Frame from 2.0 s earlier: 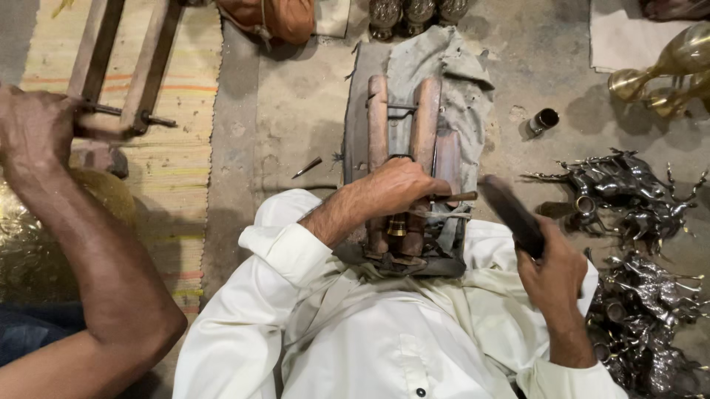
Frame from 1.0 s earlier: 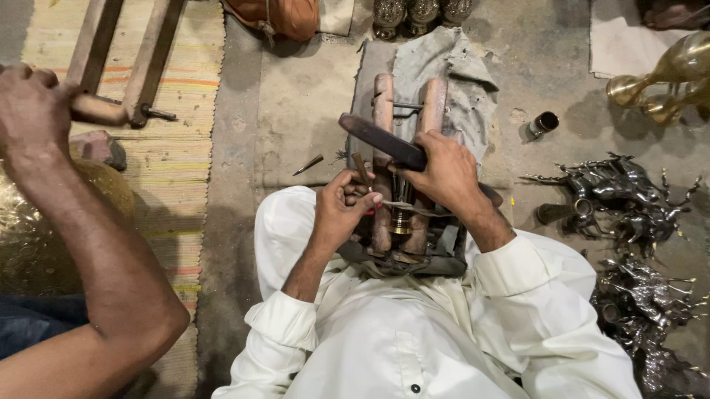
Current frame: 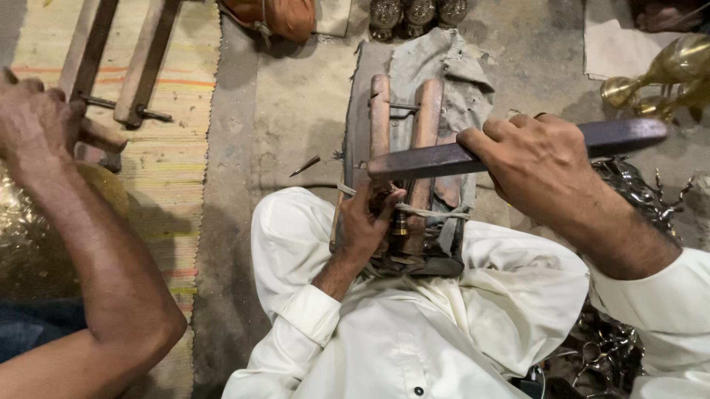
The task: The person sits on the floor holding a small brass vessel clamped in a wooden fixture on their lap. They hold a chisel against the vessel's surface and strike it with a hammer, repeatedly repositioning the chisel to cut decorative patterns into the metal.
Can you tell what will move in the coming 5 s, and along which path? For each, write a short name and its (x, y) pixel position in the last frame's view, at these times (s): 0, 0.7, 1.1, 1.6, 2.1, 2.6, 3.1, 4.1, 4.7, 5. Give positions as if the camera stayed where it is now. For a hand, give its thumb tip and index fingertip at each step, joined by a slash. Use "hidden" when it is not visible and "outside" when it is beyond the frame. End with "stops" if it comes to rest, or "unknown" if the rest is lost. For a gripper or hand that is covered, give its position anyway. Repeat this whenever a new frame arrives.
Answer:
small metal chisel: (379, 184) (395, 174) (406, 173) (418, 175) (436, 174) (445, 184) (402, 156) (404, 174) (424, 166) (415, 166)
dark wooden bar mallet: (519, 150) (540, 163) (552, 173) (555, 161) (549, 190) (543, 201) (529, 215) (527, 161) (540, 163) (541, 159)
left hand: (401, 194)/(388, 182) (411, 191)/(403, 178) (415, 188)/(409, 170) (398, 191)/(413, 168) (415, 185)/(428, 169) (420, 192)/(439, 178) (414, 171)/(410, 148) (413, 178)/(408, 160) (402, 182)/(420, 158) (416, 178)/(415, 159)
right hand: (495, 155)/(476, 133) (508, 165)/(503, 143) (536, 178)/(526, 148) (542, 179)/(554, 141) (537, 199)/(534, 164) (519, 213)/(532, 184) (504, 232)/(515, 211) (506, 170)/(497, 136) (532, 181)/(529, 142) (529, 174)/(518, 132)

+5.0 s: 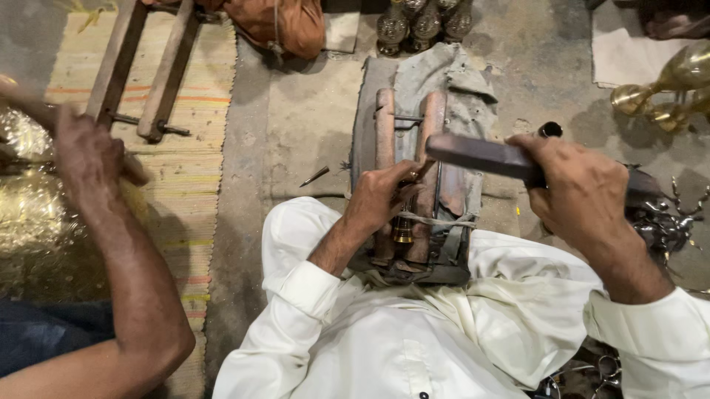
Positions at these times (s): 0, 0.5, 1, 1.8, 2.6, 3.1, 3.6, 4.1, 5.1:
small metal chisel: (419, 175) (394, 171) (396, 174) (408, 172) (412, 178) (420, 171) (443, 175) (448, 185) (422, 174)
dark wooden bar mallet: (544, 166) (522, 179) (521, 156) (528, 152) (532, 156) (545, 160) (542, 194) (534, 218) (540, 181)
left hand: (421, 187)/(419, 168) (408, 187)/(396, 171) (410, 186)/(400, 170) (414, 190)/(403, 173) (416, 188)/(407, 173) (419, 186)/(416, 168) (425, 187)/(439, 170) (419, 192)/(443, 180) (413, 184)/(419, 166)
right hand: (533, 182)/(520, 140) (510, 194)/(502, 160) (509, 164)/(508, 135) (518, 158)/(503, 126) (517, 166)/(502, 134) (536, 174)/(517, 143) (538, 208)/(536, 170) (527, 230)/(536, 198) (525, 193)/(521, 155)

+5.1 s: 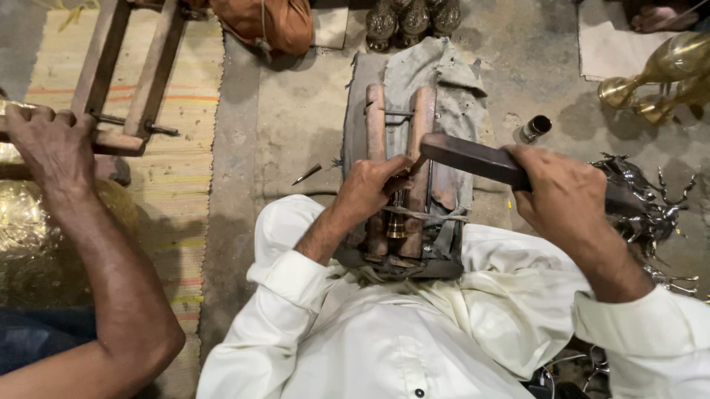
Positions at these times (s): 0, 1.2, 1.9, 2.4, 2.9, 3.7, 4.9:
small metal chisel: (414, 170) (383, 161) (376, 173) (373, 178) (382, 174) (401, 169) (437, 165)
dark wooden bar mallet: (530, 174) (467, 102) (471, 113) (464, 116) (492, 135) (525, 130) (541, 176)
left hand: (405, 180)/(411, 162) (394, 176)/(388, 165) (394, 181)/(381, 175) (396, 187)/(382, 180) (395, 177)/(384, 160) (409, 178)/(399, 165) (422, 182)/(432, 160)
right hand: (516, 186)/(511, 149) (468, 112)/(453, 87) (452, 115)/(431, 98) (446, 119)/(426, 98) (482, 150)/(461, 126) (508, 127)/(495, 105) (532, 194)/(538, 158)

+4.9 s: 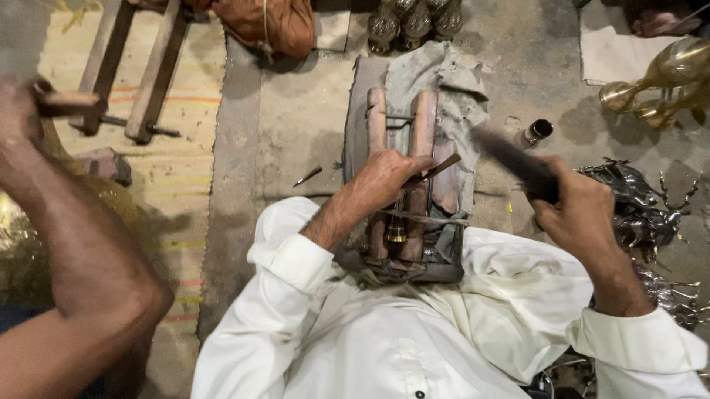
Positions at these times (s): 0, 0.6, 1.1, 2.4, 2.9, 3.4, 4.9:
small metal chisel: (437, 168) (442, 174) (441, 173) (390, 162) (382, 166) (385, 175) (401, 166)
dark wooden bar mallet: (541, 181) (533, 200) (550, 199) (516, 124) (485, 113) (477, 122) (517, 153)
left hand: (422, 185)/(433, 163) (423, 184)/(436, 169) (423, 185)/(436, 169) (399, 176)/(395, 163) (396, 176)/(385, 166) (400, 183)/(388, 176) (401, 180)/(400, 161)
right hand: (532, 198)/(538, 162) (531, 215)/(536, 183) (527, 207)/(544, 187) (488, 127)/(472, 103) (467, 115)/(446, 97) (464, 125)/(447, 112) (505, 158)/(488, 127)

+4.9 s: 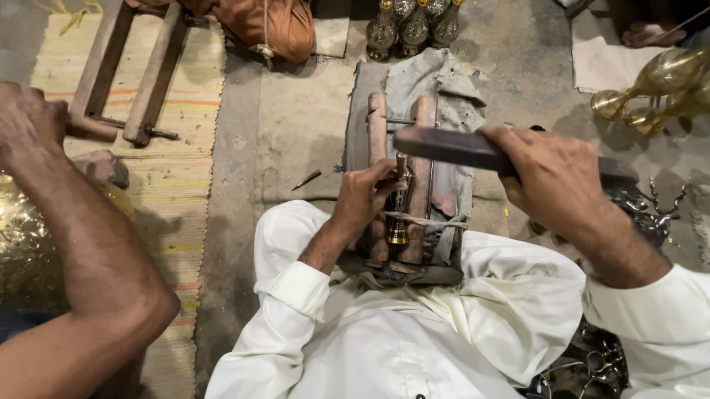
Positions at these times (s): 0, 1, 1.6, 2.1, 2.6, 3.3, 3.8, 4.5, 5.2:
small metal chisel: (401, 170) (383, 161) (377, 167) (371, 171) (355, 161) (414, 173) (389, 170) (370, 170) (437, 183)
dark wooden bar mallet: (515, 157) (482, 116) (472, 114) (449, 109) (483, 151) (520, 186) (514, 193) (481, 164) (516, 225)
left hand: (400, 184)/(399, 165) (394, 180)/(389, 166) (391, 180)/(384, 169) (393, 183)/(382, 176) (376, 174)/(364, 161) (407, 186)/(413, 163) (396, 181)/(395, 169) (387, 178)/(380, 165) (415, 185)/(436, 175)
right hand: (503, 162)/(486, 132) (466, 120)/(441, 106) (455, 119)/(430, 105) (434, 114)/(410, 99) (474, 164)/(457, 137) (499, 193)/(510, 156) (510, 208)/(503, 167) (476, 179)/(456, 139) (507, 234)/(517, 200)

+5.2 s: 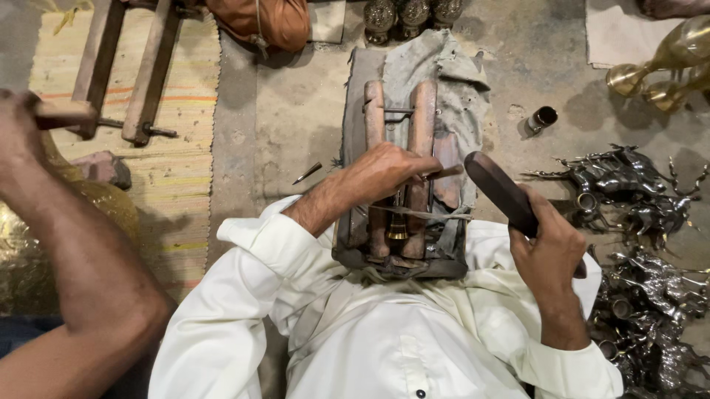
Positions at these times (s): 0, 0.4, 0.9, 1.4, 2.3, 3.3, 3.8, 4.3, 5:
small metal chisel: (439, 174) (450, 176) (446, 182) (393, 159) (408, 173) (436, 166) (445, 176) (445, 183) (399, 133)
dark wooden bar mallet: (524, 214) (502, 220) (520, 218) (511, 215) (534, 157) (536, 189) (534, 199) (522, 216) (479, 232)
left hand: (417, 177)/(438, 166) (421, 182)/(439, 169) (418, 175)/(442, 170) (404, 175)/(396, 160) (411, 179)/(404, 163) (414, 181)/(431, 160) (417, 184)/(438, 170) (414, 189)/(437, 176) (402, 154)/(396, 129)
right hand: (514, 223)/(524, 188) (488, 233)/(505, 211) (513, 234)/(527, 202) (501, 230)/(510, 194) (511, 168)/(497, 129) (532, 202)/(530, 164) (519, 217)/(530, 186) (513, 226)/(527, 200) (456, 242)/(461, 224)

